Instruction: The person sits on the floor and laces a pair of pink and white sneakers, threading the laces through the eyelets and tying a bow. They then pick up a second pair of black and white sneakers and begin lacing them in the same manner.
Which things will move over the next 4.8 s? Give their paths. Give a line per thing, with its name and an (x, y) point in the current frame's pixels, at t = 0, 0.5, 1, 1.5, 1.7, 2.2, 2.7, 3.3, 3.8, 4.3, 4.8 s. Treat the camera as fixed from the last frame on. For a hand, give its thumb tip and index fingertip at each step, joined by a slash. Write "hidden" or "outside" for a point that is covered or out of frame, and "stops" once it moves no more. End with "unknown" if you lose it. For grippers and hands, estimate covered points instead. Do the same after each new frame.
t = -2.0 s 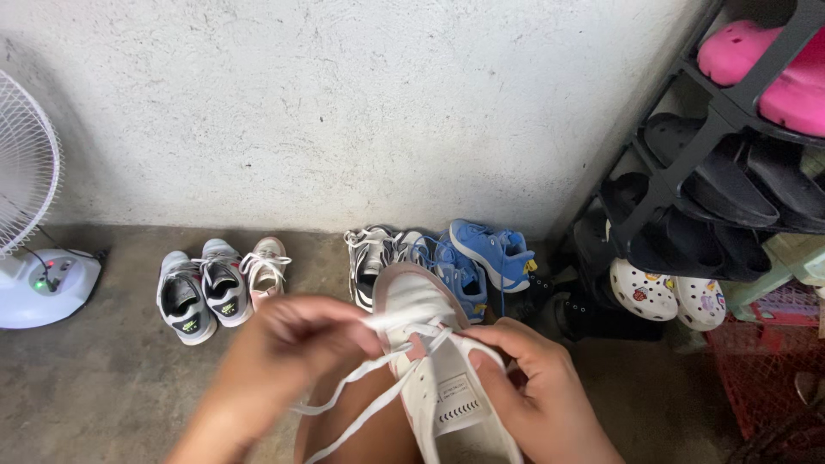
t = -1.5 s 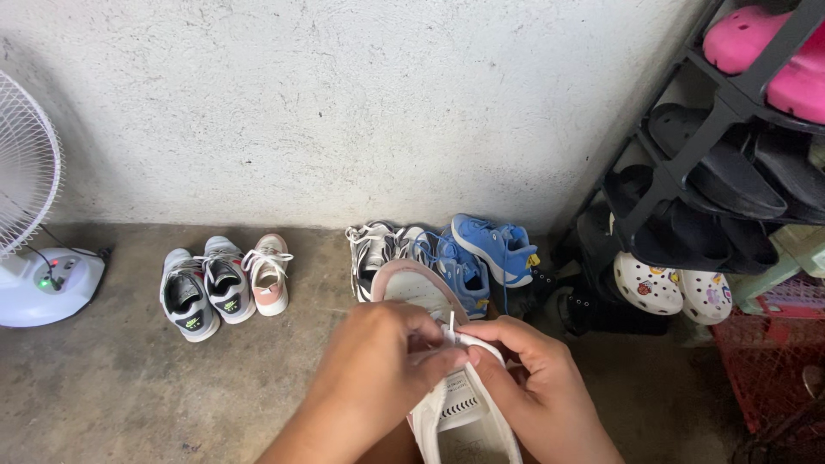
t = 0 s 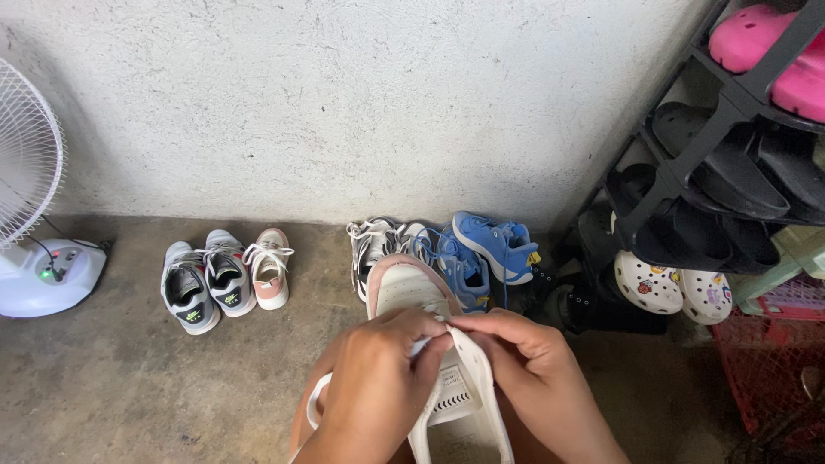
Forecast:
pink and white sneaker: (445, 367) (433, 358) (431, 351) (428, 347) (427, 351) (428, 349) (428, 351) (408, 350) (422, 347) (410, 359) (422, 353)
white shoelace: (433, 335) (419, 337) (408, 339) (407, 334) (405, 348) (386, 328) (438, 338) (411, 326) (447, 330) (414, 315) (425, 333)
left hand: (445, 344)/(433, 331) (402, 370)/(366, 333) (324, 354)/(330, 340) (361, 359)/(331, 306) (376, 388)/(372, 356) (247, 315)/(221, 275) (388, 363)/(377, 351) (387, 362)/(363, 338) (392, 375)/(382, 332) (405, 326)/(407, 313) (411, 386)/(375, 318)
right hand: (479, 340)/(455, 327) (490, 319)/(480, 333) (483, 335)/(481, 352) (481, 346)/(489, 342) (485, 354)/(485, 344) (477, 348)/(479, 351) (590, 343)/(597, 344) (489, 351)/(486, 302) (533, 351)/(532, 346) (450, 346)/(434, 314) (484, 350)/(474, 343)

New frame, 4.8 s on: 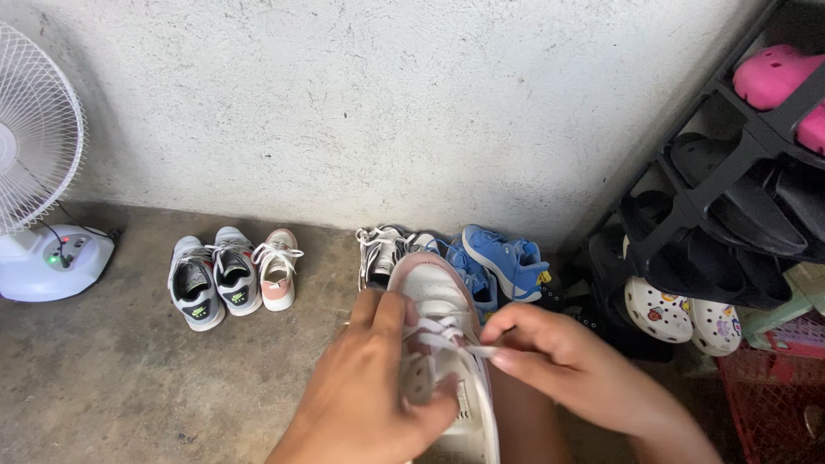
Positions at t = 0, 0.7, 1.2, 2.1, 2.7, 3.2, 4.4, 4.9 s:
pink and white sneaker: (446, 358) (438, 357) (432, 358) (428, 361) (428, 345) (423, 340) (436, 365) (437, 363)
white shoelace: (446, 339) (453, 343) (487, 344) (429, 341) (426, 355) (422, 357) (408, 366) (406, 362)
left hand: (435, 391)/(400, 321) (416, 379)/(403, 360) (405, 381)/(398, 370) (398, 387)/(404, 370) (403, 389)/(410, 371) (405, 374)/(413, 355) (293, 369)/(295, 368) (320, 380)/(316, 365)
right hand: (506, 359)/(496, 352) (587, 360)/(550, 345) (722, 265)/(696, 251) (458, 329)/(430, 306) (430, 381)/(434, 368) (425, 382)/(415, 325) (476, 383)/(498, 364) (486, 372)/(471, 335)

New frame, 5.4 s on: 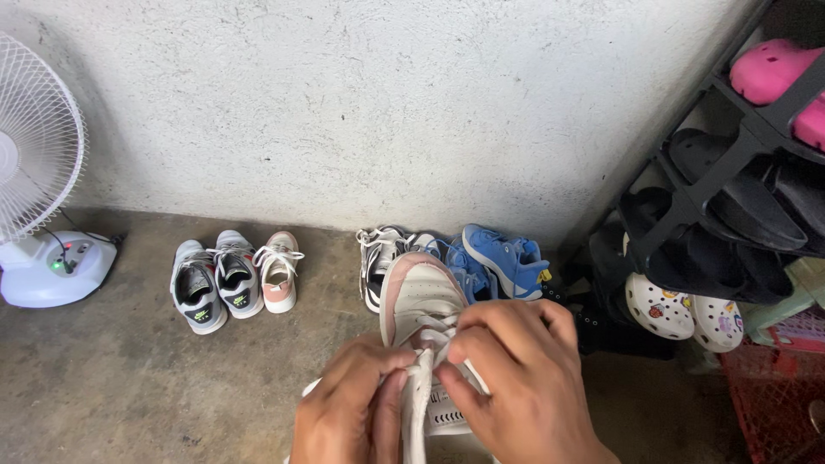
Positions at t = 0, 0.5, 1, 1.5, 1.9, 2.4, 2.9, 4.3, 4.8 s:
pink and white sneaker: (428, 348) (420, 342) (420, 356) (420, 344) (424, 357) (437, 353) (436, 356) (432, 327) (426, 320)
white shoelace: (436, 338) (413, 346) (421, 366) (423, 344) (410, 364) (395, 356) (384, 358) (444, 379) (447, 380)
left hand: (403, 371)/(407, 361) (383, 408)/(403, 365) (372, 389)/(385, 413) (415, 387)/(404, 365) (358, 371)/(368, 369) (178, 383)/(186, 394) (70, 373)/(81, 367) (456, 401)/(461, 387) (455, 390)/(454, 380)
right hand: (444, 373)/(451, 356) (435, 369)/(438, 354) (452, 377)/(470, 360) (438, 383)/(438, 356) (455, 371)/(466, 354) (477, 381)/(488, 365) (487, 381)/(486, 366) (494, 383)/(480, 371) (498, 373)/(475, 359)

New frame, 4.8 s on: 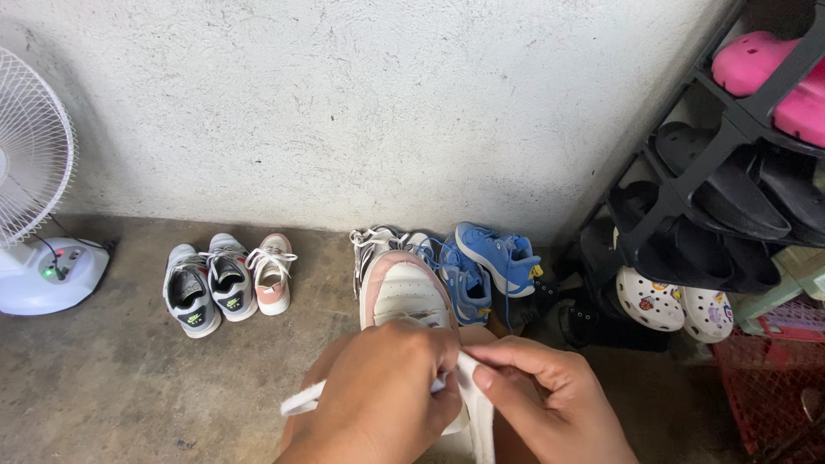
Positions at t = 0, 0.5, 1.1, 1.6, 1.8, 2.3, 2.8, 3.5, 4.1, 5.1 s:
pink and white sneaker: (416, 320) (434, 357) (427, 358) (427, 361) (421, 363) (425, 359) (419, 356) (414, 348) (425, 359) (433, 355)
white shoelace: (436, 379) (427, 346) (419, 349) (436, 353) (472, 360) (473, 362) (424, 346) (421, 345) (412, 367) (417, 365)
left hand: (443, 388)/(442, 378) (423, 403)/(367, 280) (397, 391)/(339, 317) (397, 393)/(333, 314) (393, 394)/(328, 310) (400, 392)/(387, 359) (405, 415)/(385, 374) (394, 396)/(402, 388) (112, 394)/(126, 388) (313, 442)/(315, 450)
right hand: (487, 372)/(465, 358) (506, 351)/(495, 356) (476, 359)/(461, 346) (582, 332)/(567, 332) (805, 306)/(774, 301) (658, 262)/(644, 263) (449, 369)/(448, 368) (418, 393)/(424, 385) (472, 378)/(536, 280) (471, 388)/(489, 323)

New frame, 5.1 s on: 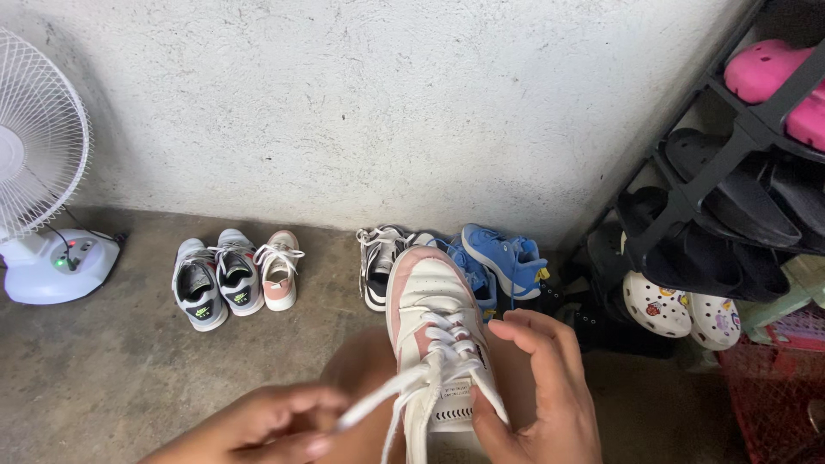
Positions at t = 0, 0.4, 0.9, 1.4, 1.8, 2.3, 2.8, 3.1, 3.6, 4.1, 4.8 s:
pink and white sneaker: (441, 356) (437, 354) (439, 352) (441, 345) (437, 339) (435, 340) (434, 341) (449, 354) (436, 358) stops
white shoelace: (423, 365) (391, 370) (390, 373) (449, 360) (460, 376) (454, 371) (451, 348) (456, 377) (470, 377) (433, 374) (440, 383)
left hand: (319, 439)/(320, 447) outside/(12, 380) (99, 292)/(118, 251) (459, 384)/(470, 371) (480, 400)/(490, 385) (465, 402)/(462, 387) (459, 411)/(465, 386) (465, 399)/(437, 322) (435, 411)/(390, 370) (388, 407)/(388, 397) (293, 409)/(314, 421)
right hand: (478, 390)/(497, 325) (478, 393)/(490, 332) (481, 403)/(489, 380) (492, 390)/(491, 384) (496, 390)/(486, 380) (497, 393)/(489, 381) (503, 395)/(491, 366) (526, 372)/(513, 374) (712, 352)/(723, 329) (490, 406)/(483, 395) (587, 428)/(582, 420)

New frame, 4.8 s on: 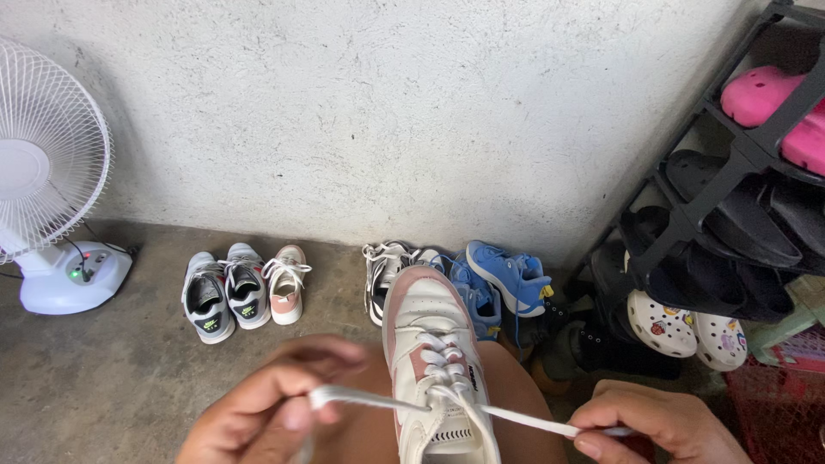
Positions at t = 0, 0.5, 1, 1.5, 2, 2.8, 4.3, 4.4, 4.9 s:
pink and white sneaker: (436, 365) (448, 395) (444, 417) (436, 368) (439, 370) (440, 381) (440, 364) (434, 364) (445, 342)
white shoelace: (442, 393) (503, 376) (471, 346) (456, 384) (498, 375) (459, 385) (488, 368) (460, 399) (491, 436)
left hand: (302, 413)/(322, 425) (459, 386)/(455, 388) (465, 368)/(501, 335) (205, 270)/(149, 254) (454, 372)/(454, 371) (459, 362)/(461, 316) (474, 411)/(472, 365) (460, 396)/(468, 333) (486, 412)/(465, 400)
right hand: (587, 441)/(581, 433) (559, 318)/(547, 276) (492, 328)/(480, 363) (596, 228)/(556, 245) (666, 327)/(586, 342) (461, 383)/(478, 335) (503, 337)/(518, 341) (468, 383)/(501, 379) (484, 392)/(469, 375)

